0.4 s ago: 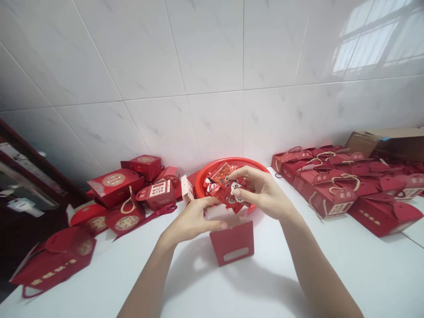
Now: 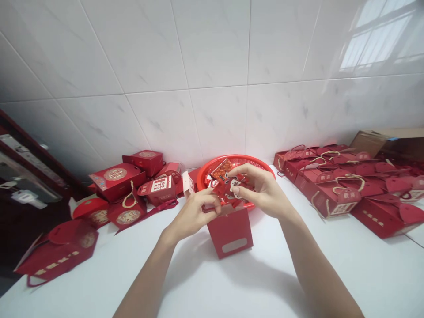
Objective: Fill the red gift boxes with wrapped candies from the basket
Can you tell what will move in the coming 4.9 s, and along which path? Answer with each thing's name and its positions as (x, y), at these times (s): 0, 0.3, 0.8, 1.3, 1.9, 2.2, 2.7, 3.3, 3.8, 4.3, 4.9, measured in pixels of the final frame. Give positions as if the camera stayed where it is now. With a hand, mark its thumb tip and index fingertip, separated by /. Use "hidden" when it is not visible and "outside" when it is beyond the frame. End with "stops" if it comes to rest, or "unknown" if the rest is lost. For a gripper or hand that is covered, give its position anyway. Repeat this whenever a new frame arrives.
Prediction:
red gift box with clear window: (230, 231) (231, 230) (230, 230) (229, 230) (228, 230) (229, 230) (229, 230) (227, 223) (228, 211) (227, 208) (229, 213)
handful of red wrapped candies: (233, 192) (235, 190) (227, 189) (225, 187) (227, 195) (225, 212) hidden hidden hidden hidden hidden
left hand: (219, 209)/(222, 214) (220, 209)/(229, 214) (222, 208)/(221, 203) (227, 222)/(230, 208) (227, 221)/(226, 204) (227, 222)/(229, 205) (227, 221)/(229, 205) (221, 206)/(225, 205) (211, 187)/(197, 164) (211, 188)/(203, 169) (218, 188)/(206, 171)
right hand: (232, 189)/(228, 179) (237, 186)/(234, 176) (231, 194)/(227, 185) (230, 193)/(226, 185) (236, 201)/(233, 201) (232, 204)/(228, 207) (225, 200)/(216, 199) (236, 201)/(229, 179) (233, 196)/(221, 180) (235, 186)/(223, 177) (233, 182)/(223, 179)

